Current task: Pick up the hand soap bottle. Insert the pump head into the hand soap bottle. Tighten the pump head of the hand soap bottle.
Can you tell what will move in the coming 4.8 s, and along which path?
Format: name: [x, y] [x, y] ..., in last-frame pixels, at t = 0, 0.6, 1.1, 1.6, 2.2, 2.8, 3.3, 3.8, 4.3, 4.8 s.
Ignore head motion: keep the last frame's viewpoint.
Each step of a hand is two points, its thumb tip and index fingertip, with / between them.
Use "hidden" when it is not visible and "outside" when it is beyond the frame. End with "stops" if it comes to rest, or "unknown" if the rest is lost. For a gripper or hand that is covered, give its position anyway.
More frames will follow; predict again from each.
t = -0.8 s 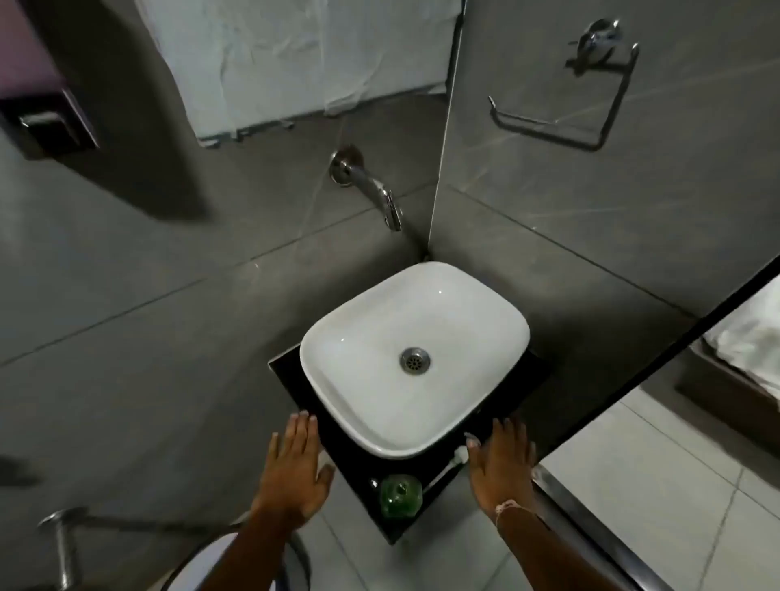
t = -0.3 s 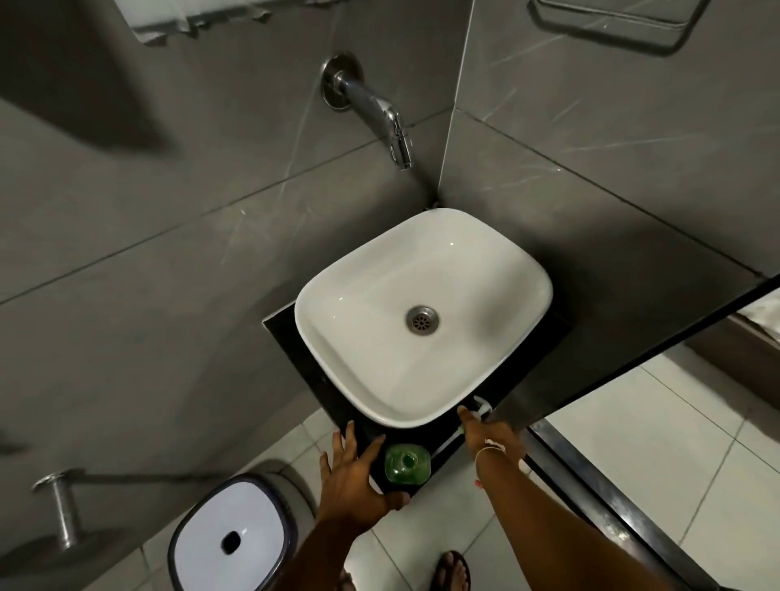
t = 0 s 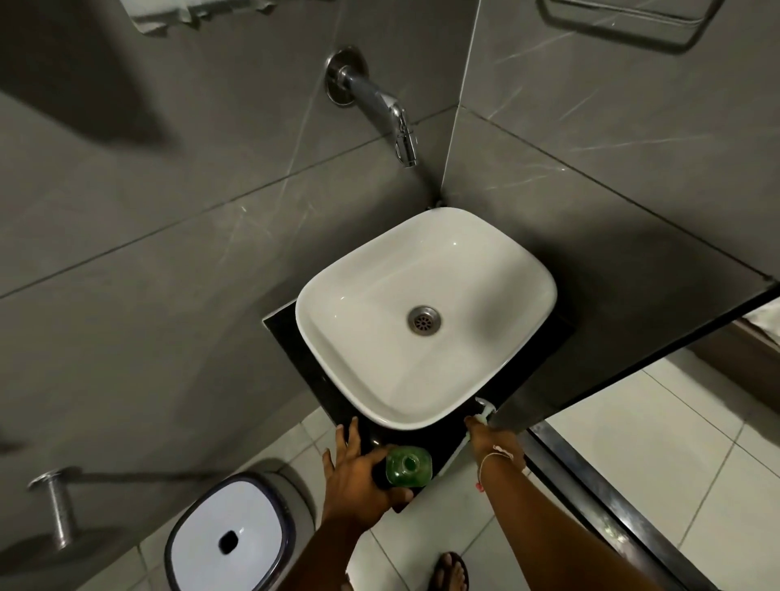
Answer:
white pump head: [481, 414] [442, 436] [431, 438] [406, 463] [407, 462] [412, 471] [410, 459] [413, 458] [415, 464] [411, 468]
right hand: [469, 415]/[480, 440] [428, 450]/[450, 432] [417, 452]/[437, 430] [397, 479]/[416, 449] [402, 475]/[414, 456] [403, 481]/[409, 453] [390, 478]/[419, 470] [381, 473]/[420, 473] [382, 475]/[418, 459] [378, 472]/[416, 465]

